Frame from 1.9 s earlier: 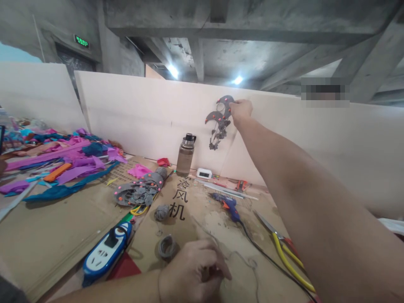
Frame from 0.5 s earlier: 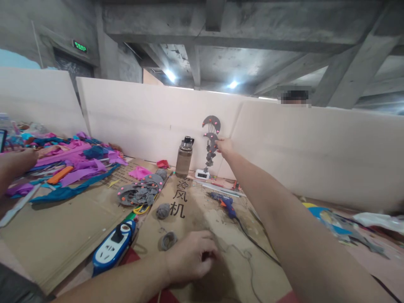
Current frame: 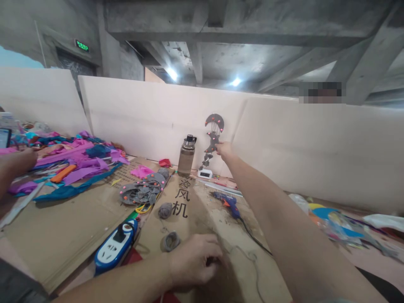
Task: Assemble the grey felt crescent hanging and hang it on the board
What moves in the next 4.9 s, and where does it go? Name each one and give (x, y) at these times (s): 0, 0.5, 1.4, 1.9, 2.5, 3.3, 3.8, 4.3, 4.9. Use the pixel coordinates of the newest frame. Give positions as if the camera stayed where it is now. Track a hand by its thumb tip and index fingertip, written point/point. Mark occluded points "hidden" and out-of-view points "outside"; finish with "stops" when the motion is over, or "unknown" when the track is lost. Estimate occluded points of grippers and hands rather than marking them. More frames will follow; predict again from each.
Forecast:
grey yarn strand: (250, 256) (250, 256) (254, 290) (251, 285) (255, 296) (258, 297) outside outside outside
left hand: (215, 264)/(226, 270) (215, 268)/(227, 273) (217, 232)/(216, 241) (246, 207)/(239, 217) (241, 214)/(233, 211) (240, 210)/(235, 213) (246, 215)/(241, 213) (241, 216)/(240, 215) (232, 206)/(230, 207)
right hand: (215, 145)/(213, 146) (211, 153)/(210, 152) (214, 203)/(208, 204) (244, 214)/(238, 211) (241, 217)/(242, 219) (247, 219)/(247, 226) (252, 217)/(245, 220) (251, 217)/(243, 219) (248, 217)/(240, 213)

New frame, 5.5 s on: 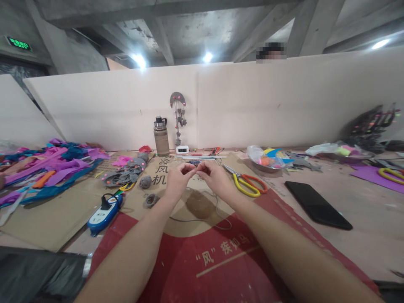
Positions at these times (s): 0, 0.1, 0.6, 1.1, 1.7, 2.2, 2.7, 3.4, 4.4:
left hand: (198, 170)/(196, 169) (198, 171)/(196, 168) (197, 173)/(196, 167) (194, 163)/(192, 163) (197, 168)/(195, 167) (199, 173)/(198, 169) (192, 163)/(193, 165) (199, 171)/(200, 172) (198, 171)/(199, 174)

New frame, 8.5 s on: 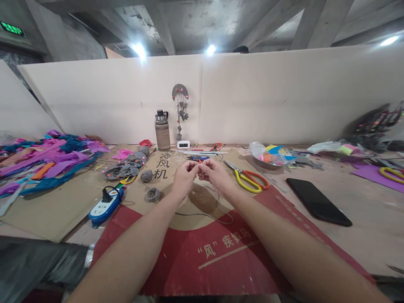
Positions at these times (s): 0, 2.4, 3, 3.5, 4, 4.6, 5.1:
blue hot glue gun: (199, 158) (203, 144) (207, 149) (203, 160) (208, 163) stops
left hand: (200, 165)/(200, 167) (189, 159)/(192, 164) (166, 148)/(169, 152) (180, 181)/(182, 180) (180, 158)/(180, 160) (174, 149)/(172, 153) (182, 170)/(184, 171)
right hand: (198, 164)/(203, 168) (206, 150)/(205, 151) (212, 156)/(214, 156) (203, 161)/(203, 155) (189, 180)/(187, 180) (190, 176)/(189, 179) (192, 176)/(190, 176)

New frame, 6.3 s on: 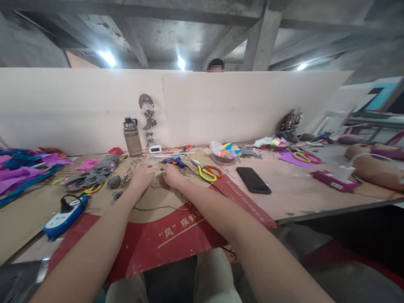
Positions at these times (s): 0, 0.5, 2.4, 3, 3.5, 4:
grey yarn strand: (172, 208) (176, 207) (173, 207) (173, 207) (177, 206) (145, 207)
left hand: (153, 171)/(152, 167) (152, 165)/(153, 163) (154, 164)/(158, 167) (167, 173)/(168, 178) (170, 172)/(170, 176) unknown
right hand: (163, 172)/(160, 171) (172, 151)/(171, 151) (241, 182)/(254, 180) unknown

